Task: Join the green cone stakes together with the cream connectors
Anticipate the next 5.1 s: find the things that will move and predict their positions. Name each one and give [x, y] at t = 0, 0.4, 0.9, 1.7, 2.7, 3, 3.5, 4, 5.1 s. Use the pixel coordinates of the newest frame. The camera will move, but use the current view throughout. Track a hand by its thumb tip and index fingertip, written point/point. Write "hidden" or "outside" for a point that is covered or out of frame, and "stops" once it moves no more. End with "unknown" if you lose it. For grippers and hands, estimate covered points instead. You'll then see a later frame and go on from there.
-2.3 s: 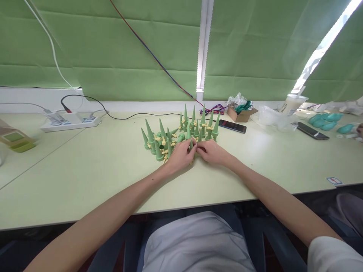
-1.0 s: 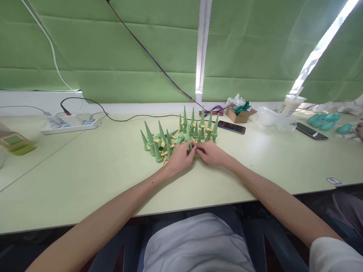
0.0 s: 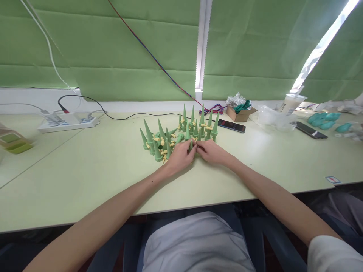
left hand: [197, 146]/[196, 151] [197, 145]/[196, 151] [197, 145]/[196, 151] [198, 147]/[198, 151] [196, 140]/[195, 145] [197, 138]/[195, 147] [196, 138]/[194, 146] [196, 138]/[195, 145] [199, 141]/[198, 144]
right hand: [198, 148]/[199, 153] [198, 148]/[199, 154] [198, 148]/[198, 152] [199, 148]/[201, 153] [195, 143]/[201, 148] [194, 141]/[202, 149] [194, 140]/[205, 148] [195, 139]/[206, 148] [196, 138]/[204, 148]

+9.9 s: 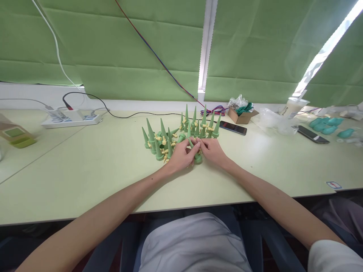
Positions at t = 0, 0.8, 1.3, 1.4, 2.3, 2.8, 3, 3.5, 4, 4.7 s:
green cone stake: [196, 153] [195, 153] [197, 153] [197, 153] [192, 150] [189, 148] [189, 148] [192, 147] [193, 147] [194, 149]
cream connector: [200, 150] [200, 152] [199, 150] [199, 149] [196, 146] [192, 143] stops
left hand: [203, 144]/[197, 150] [202, 143]/[197, 150] [203, 145]/[200, 151] [203, 145]/[200, 151] [197, 141]/[195, 144] [193, 136]/[190, 141] [192, 137]/[189, 140] [195, 136]/[191, 142] [198, 137]/[193, 144] [198, 138]/[194, 146]
right hand: [197, 139]/[204, 150] [197, 139]/[204, 150] [199, 136]/[206, 148] [199, 136]/[207, 148] [197, 137]/[200, 146] [195, 141]/[193, 142] [194, 142]/[192, 143] [196, 138]/[196, 142] stops

